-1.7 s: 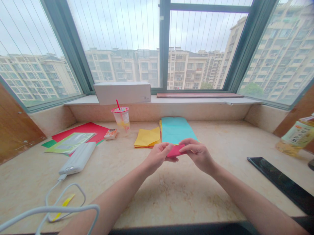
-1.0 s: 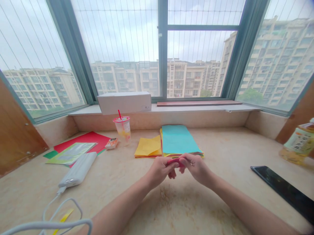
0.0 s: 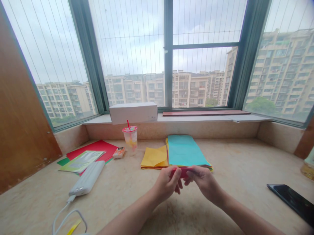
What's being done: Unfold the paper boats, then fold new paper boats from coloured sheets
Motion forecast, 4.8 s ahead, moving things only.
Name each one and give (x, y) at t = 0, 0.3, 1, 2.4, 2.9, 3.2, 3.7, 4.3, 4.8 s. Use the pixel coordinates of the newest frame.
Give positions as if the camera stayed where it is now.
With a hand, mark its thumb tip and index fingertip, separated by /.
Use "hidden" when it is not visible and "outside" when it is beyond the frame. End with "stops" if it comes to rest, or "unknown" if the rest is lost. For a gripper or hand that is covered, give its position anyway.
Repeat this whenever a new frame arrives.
left hand: (181, 168)/(181, 180) (181, 168)/(180, 181) (178, 164)/(178, 176) (180, 167)/(177, 165) (183, 174)/(181, 162) (181, 169)/(182, 167) (172, 163)/(174, 160) (177, 164)/(176, 163) (180, 165)/(178, 166)
right hand: (186, 171)/(182, 176) (185, 172)/(184, 182) (182, 188)/(176, 174) (187, 170)/(183, 158) (186, 172)/(182, 169) (186, 171)/(185, 175) (188, 178)/(180, 168) (192, 176)/(181, 165) (195, 172)/(185, 165)

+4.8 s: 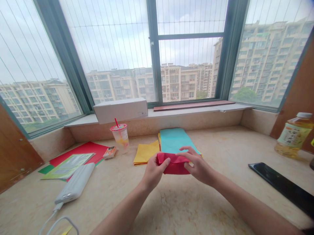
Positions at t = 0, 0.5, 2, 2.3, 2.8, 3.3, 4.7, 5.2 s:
red folded paper: (174, 164) (178, 168) (173, 174) (176, 176) (177, 178) (181, 177) (183, 176) (183, 174)
left hand: (171, 158)/(169, 160) (175, 164)/(175, 159) (174, 161)/(176, 165) (176, 166)/(177, 159) (176, 164)/(180, 163) (177, 165)/(181, 162) (177, 162)/(179, 161) (176, 160)/(176, 164)
right hand: (186, 163)/(176, 158) (181, 160)/(180, 157) (180, 168)/(172, 161) (181, 166)/(172, 160) (180, 166)/(175, 163) (185, 165)/(177, 165) (185, 167)/(178, 153) (185, 164)/(179, 154)

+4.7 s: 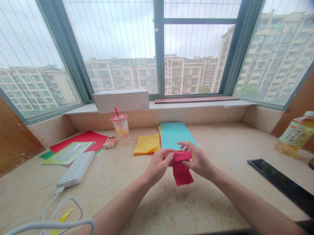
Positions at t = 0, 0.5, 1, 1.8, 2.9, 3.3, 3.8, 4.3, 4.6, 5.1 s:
red folded paper: (182, 168) (182, 166) (185, 162) (185, 166) (177, 160) (177, 165) (176, 166) (175, 167) (175, 168) (175, 172)
left hand: (177, 154)/(179, 154) (176, 152)/(176, 156) (177, 154)/(174, 158) (180, 158)/(180, 160) (175, 153)/(174, 152) (177, 159)/(178, 157) (175, 157)/(176, 154) (176, 158)/(177, 155) (175, 159)/(177, 155) (177, 162)/(178, 157)
right hand: (185, 160)/(178, 145) (185, 157)/(179, 146) (187, 152)/(181, 150) (185, 155)/(180, 151) (184, 158)/(173, 155) (182, 163)/(177, 165) (180, 168)/(175, 168) (181, 168)/(180, 168) (180, 170)/(179, 167) (181, 172)/(182, 169)

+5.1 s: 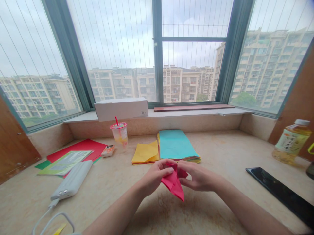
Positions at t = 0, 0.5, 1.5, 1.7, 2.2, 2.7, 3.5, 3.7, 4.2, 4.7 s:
red folded paper: (174, 182) (174, 184) (177, 168) (175, 170) (172, 171) stops
left hand: (175, 171)/(177, 166) (176, 173)/(177, 169) (172, 160)/(174, 162) (171, 159)/(171, 165) (174, 165)/(166, 165) (172, 164)/(167, 163) (172, 168)/(169, 168) (173, 168)/(168, 166) (175, 166)/(168, 164) (175, 163)/(168, 156)
right hand: (179, 182)/(181, 179) (182, 182)/(183, 181) (183, 161)/(183, 163) (183, 161)/(182, 164) (181, 165)/(179, 166) (181, 157)/(182, 157) (181, 160)/(177, 153) (181, 159)/(178, 153) (179, 161)/(175, 154) (180, 161)/(174, 156)

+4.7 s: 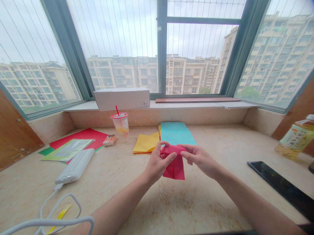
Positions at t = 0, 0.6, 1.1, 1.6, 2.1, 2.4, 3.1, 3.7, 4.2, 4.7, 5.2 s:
red folded paper: (174, 162) (173, 162) (173, 162) (174, 160) (177, 157) (179, 157) (182, 165) (179, 163) (173, 155) (174, 156) (180, 165)
left hand: (177, 154)/(170, 147) (177, 153)/(169, 144) (176, 154)/(168, 143) (176, 154)/(170, 146) (169, 148)/(171, 150) (172, 150)/(168, 140) (179, 160)/(177, 165) (178, 157)/(179, 160) (173, 151)/(174, 151) (174, 152)/(175, 152) (181, 163)/(183, 165)
right hand: (181, 153)/(176, 147) (182, 156)/(175, 145) (182, 152)/(177, 145) (182, 153)/(180, 145) (184, 149)/(182, 146) (185, 147)/(184, 146) (180, 153)/(179, 152) (183, 153)/(179, 146) (182, 159)/(175, 150) (185, 156)/(176, 149) (180, 154)/(179, 156)

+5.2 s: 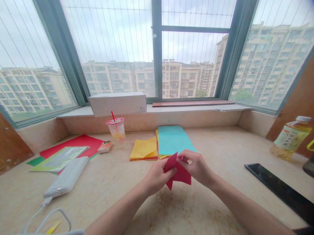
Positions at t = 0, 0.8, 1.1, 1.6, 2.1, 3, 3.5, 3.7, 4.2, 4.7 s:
red folded paper: (178, 171) (169, 157) (169, 156) (169, 157) (171, 157) (168, 157) (169, 159) (167, 159) (171, 168) (174, 162)
left hand: (179, 170)/(181, 171) (168, 154)/(171, 155) (168, 153)/(169, 152) (167, 153)/(169, 152) (167, 154)/(170, 153) (170, 155)/(172, 154) (170, 155)/(172, 157) (171, 157)/(173, 161) (169, 160)/(166, 152) (164, 160)/(168, 151)
right hand: (178, 160)/(176, 161) (174, 163)/(171, 159) (175, 158)/(174, 147) (177, 162)/(174, 152) (174, 165)/(172, 159) (175, 170)/(167, 168) (177, 156)/(174, 156) (173, 162)/(171, 157) (174, 165)/(172, 164) (177, 157)/(176, 156)

